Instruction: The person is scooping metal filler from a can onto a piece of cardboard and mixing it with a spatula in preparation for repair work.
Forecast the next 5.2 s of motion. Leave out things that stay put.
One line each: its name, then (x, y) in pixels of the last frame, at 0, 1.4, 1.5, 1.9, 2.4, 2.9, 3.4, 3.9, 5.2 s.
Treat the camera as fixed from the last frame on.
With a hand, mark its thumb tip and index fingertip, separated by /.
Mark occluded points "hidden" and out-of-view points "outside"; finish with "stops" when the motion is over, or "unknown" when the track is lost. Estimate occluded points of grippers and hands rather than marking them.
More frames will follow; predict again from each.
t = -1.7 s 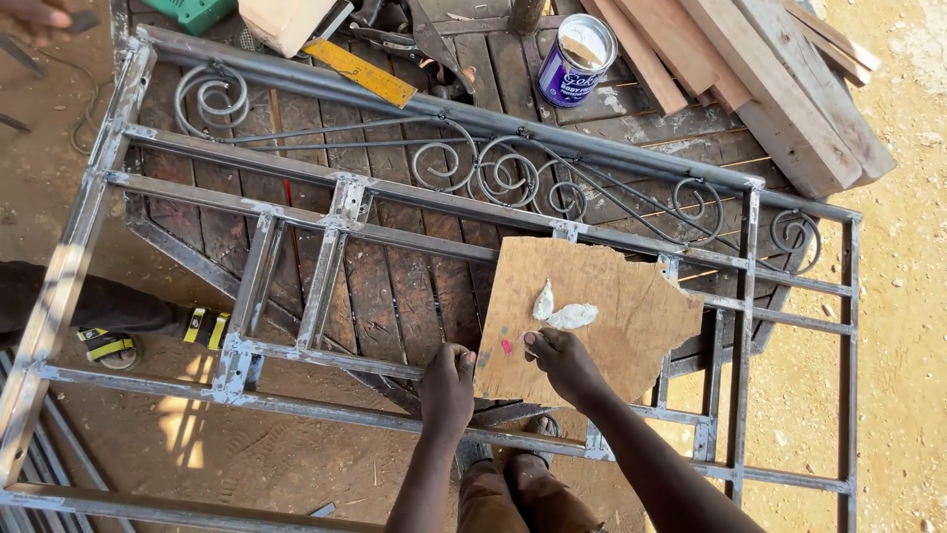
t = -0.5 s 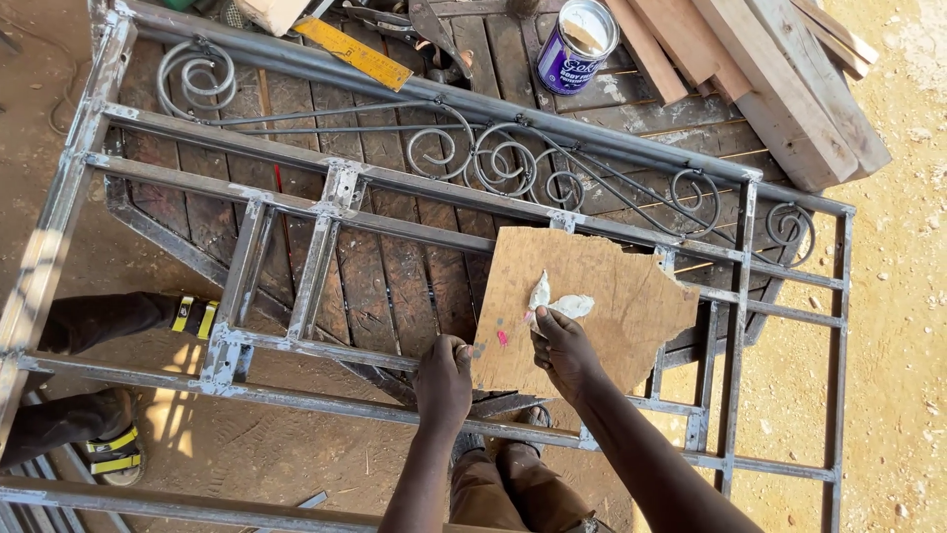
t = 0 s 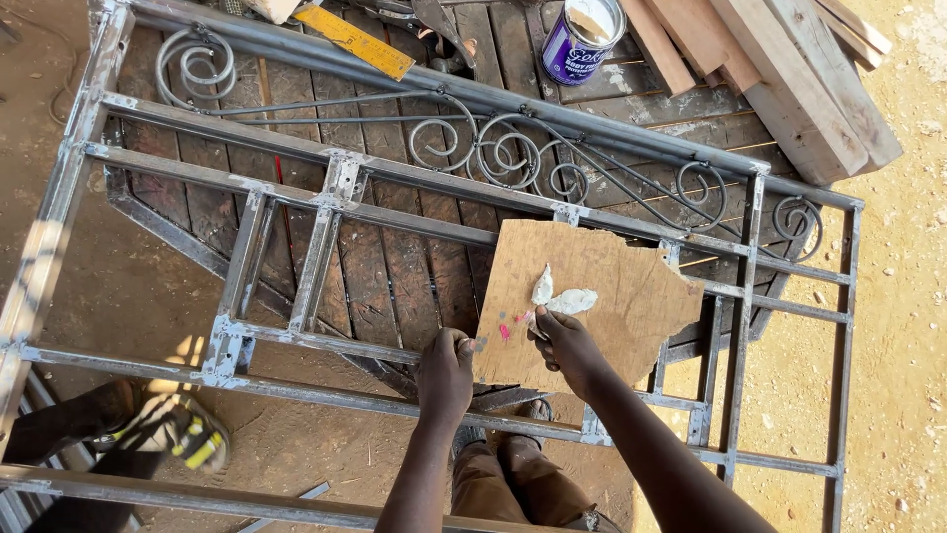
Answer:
brown cardboard mixing board: (582, 303) (607, 328) (607, 328) (607, 328) (607, 328) (607, 328) (607, 328) (607, 328) hidden
small crumpled hardener tube: (536, 324) (558, 376) (564, 376) (577, 394) (575, 432) (593, 436) (595, 439) (625, 495) (668, 247)
left hand: (467, 337)/(466, 341) (567, 393)/(579, 372) (572, 398)/(590, 378) (591, 391)/(580, 408) (586, 443)/(582, 440) (617, 435)/(604, 472) (607, 429)/(582, 458) (652, 498)/(637, 500) unknown
right hand: (536, 305)/(528, 335) (591, 378)/(588, 391) (597, 380)/(599, 390) (607, 395)/(605, 406) (600, 466)/(602, 445) (622, 449)/(615, 452) (620, 477)/(620, 450) (650, 501)/(636, 523) (698, 267)/(686, 247)

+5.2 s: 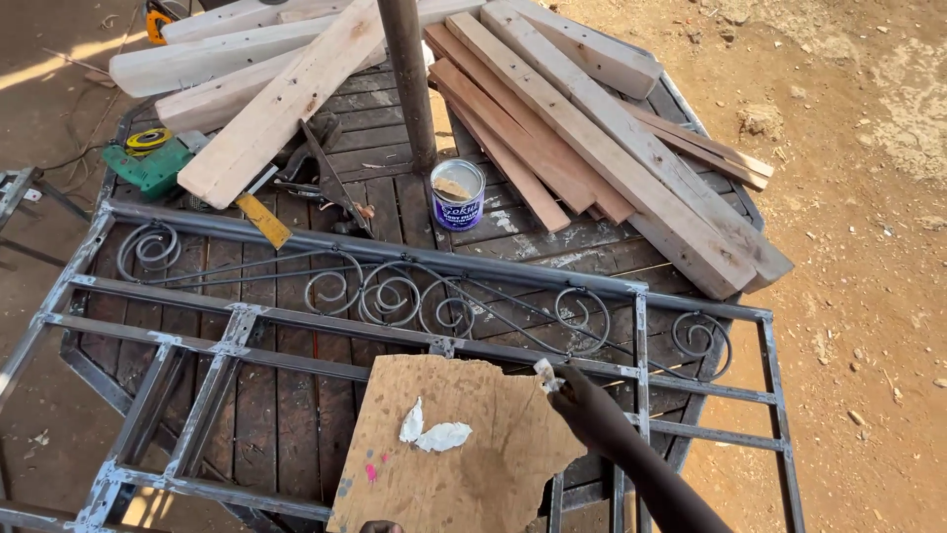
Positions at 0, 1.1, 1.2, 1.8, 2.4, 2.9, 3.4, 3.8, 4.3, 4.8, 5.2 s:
brown cardboard mixing board: hidden (465, 421) (462, 418) (458, 497) outside (513, 516) (509, 505) (477, 482) (446, 456) (452, 457) (450, 447)
small crumpled hardener tube: (547, 376) hidden hidden (548, 241) stops
small flat tan spatula: (451, 188) (441, 187) (443, 182) (527, 480) outside outside outside outside outside outside (471, 522)
right hand: (549, 399)/(548, 377) (441, 195)/(454, 191) (452, 185)/(457, 200) (537, 496)/(537, 501) outside outside outside outside outside outside outside

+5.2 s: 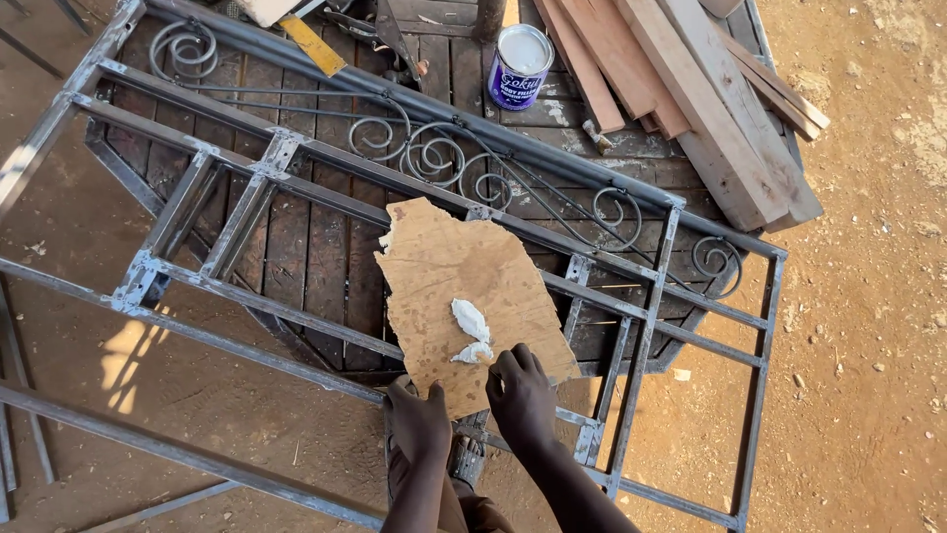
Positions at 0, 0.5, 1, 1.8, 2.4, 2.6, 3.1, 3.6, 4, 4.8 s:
brown cardboard mixing board: (471, 305) (472, 313) (479, 308) (484, 304) (485, 323) (477, 316) (493, 302) (516, 308) (502, 306) (520, 316)
small flat tan spatula: (488, 361) (506, 380) (544, 358) (539, 359) (512, 397) (540, 388) (524, 400) (549, 370) (528, 427) (582, 384)
left hand: (437, 384)/(403, 383) (452, 366)/(449, 370) (458, 381)/(458, 360) (456, 371)/(476, 368) (454, 387)/(470, 387) (451, 383)/(466, 373) (474, 380)/(470, 398) (495, 385)/(496, 378) (481, 379)/(484, 403) (491, 388)/(500, 400)
right hand: (499, 374)/(502, 380) (509, 393)/(517, 402) (550, 371)/(551, 367) (552, 375)/(554, 378) (519, 418)/(520, 423) (548, 401)/(554, 401) (536, 419)/(524, 404) (566, 400)/(553, 378) (540, 449)/(527, 434) (590, 399)/(574, 386)

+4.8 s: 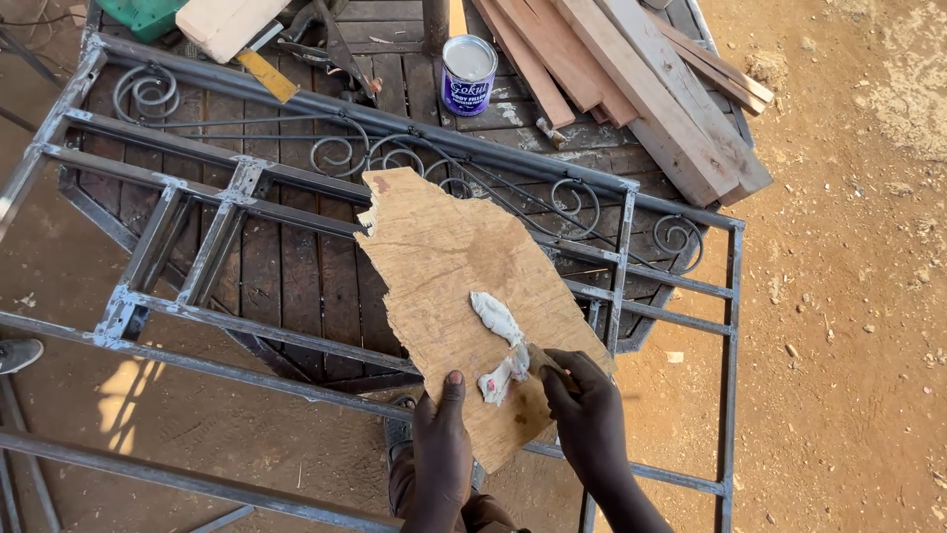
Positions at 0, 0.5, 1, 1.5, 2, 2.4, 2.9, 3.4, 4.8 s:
brown cardboard mixing board: (476, 303) (474, 300) (476, 278) (454, 284) (426, 278) (454, 281) (442, 290) (457, 299) (439, 313)
small flat tan spatula: (539, 360) (543, 364) (549, 376) (507, 390) (424, 423) (442, 399) (427, 380) (489, 385) (408, 454)
left hand: (453, 373)/(466, 385) (456, 363)/(445, 406) (452, 356)/(457, 383) (418, 355)/(424, 389) (377, 347)/(388, 351) (401, 336)/(379, 378) (393, 342)/(408, 354) (399, 353)/(392, 389) (393, 375)/(400, 392)
right hand: (546, 373)/(531, 363) (549, 379)/(542, 369) (560, 391)/(552, 388) (504, 398)/(497, 390) (435, 431)/(417, 416) (446, 415)/(439, 396) (423, 412)/(429, 421) (486, 401)/(488, 394) (408, 481)/(411, 476)

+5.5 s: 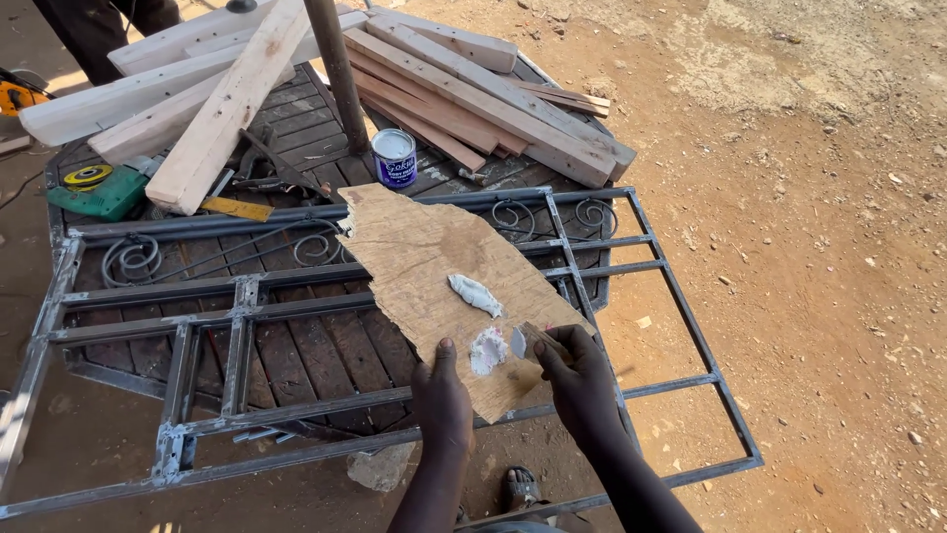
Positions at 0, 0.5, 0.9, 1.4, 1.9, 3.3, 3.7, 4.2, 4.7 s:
brown cardboard mixing board: (460, 293) (461, 298) (459, 311) (448, 310) (474, 292) (485, 297) (490, 287) (469, 284) (461, 290)
small flat tan spatula: (528, 342) (496, 360) (489, 397) (510, 418) (557, 360) (510, 351) (528, 327) (517, 334) (510, 372)
left hand: (443, 340)/(447, 359) (455, 344)/(467, 370) (448, 355)/(453, 373) (433, 348)/(439, 366) (450, 343)/(457, 368) (458, 345)/(462, 375) (463, 335)/(469, 366) (449, 333)/(455, 360) (442, 341)/(449, 370)
right hand: (538, 344)/(542, 346) (507, 394)/(499, 374) (512, 435)/(497, 427) (543, 432)/(518, 420) (561, 373)/(551, 371) (511, 366)/(525, 386) (537, 331)/(544, 346) (528, 342)/(519, 333) (519, 377)/(511, 376)

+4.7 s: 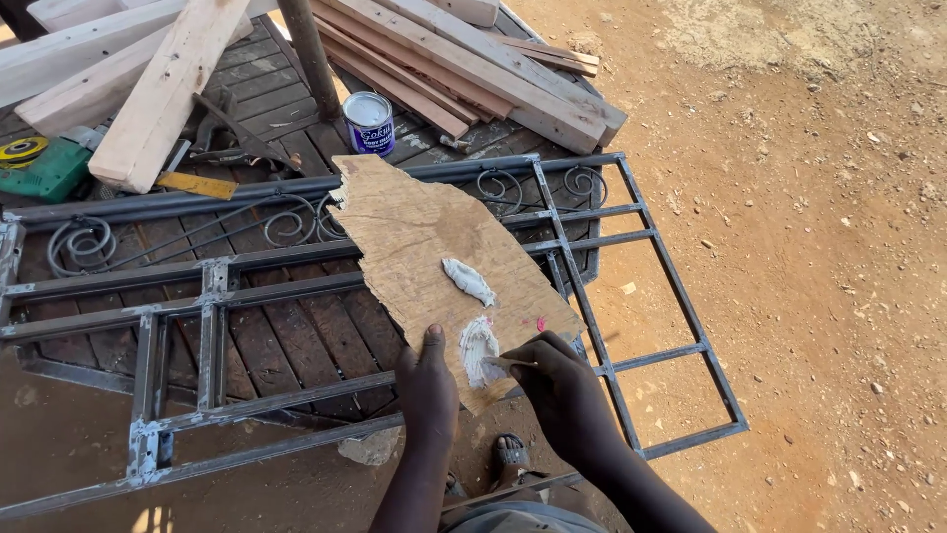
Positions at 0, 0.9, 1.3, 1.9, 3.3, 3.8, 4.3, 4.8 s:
brown cardboard mixing board: (450, 272) (463, 263) (459, 272) (464, 270) (436, 273) (492, 292) (423, 291) (402, 307)
small flat tan spatula: (506, 363) (519, 303) (501, 365) (519, 318) (480, 402) (549, 243) (476, 235) (448, 249)
left hand: (432, 329)/(440, 357) (448, 326)/(453, 363) (438, 328)/(442, 350) (445, 331)/(453, 361) (416, 326)/(420, 338) (453, 350)/(460, 352) (397, 355)/(395, 352) (376, 367)/(378, 354)
right hand: (516, 367)/(507, 367) (527, 318)/(522, 312) (510, 371)/(505, 371) (524, 331)/(520, 327) (509, 437)/(491, 421) (569, 253)/(567, 236) (472, 382)/(464, 364) (472, 432)/(470, 433)

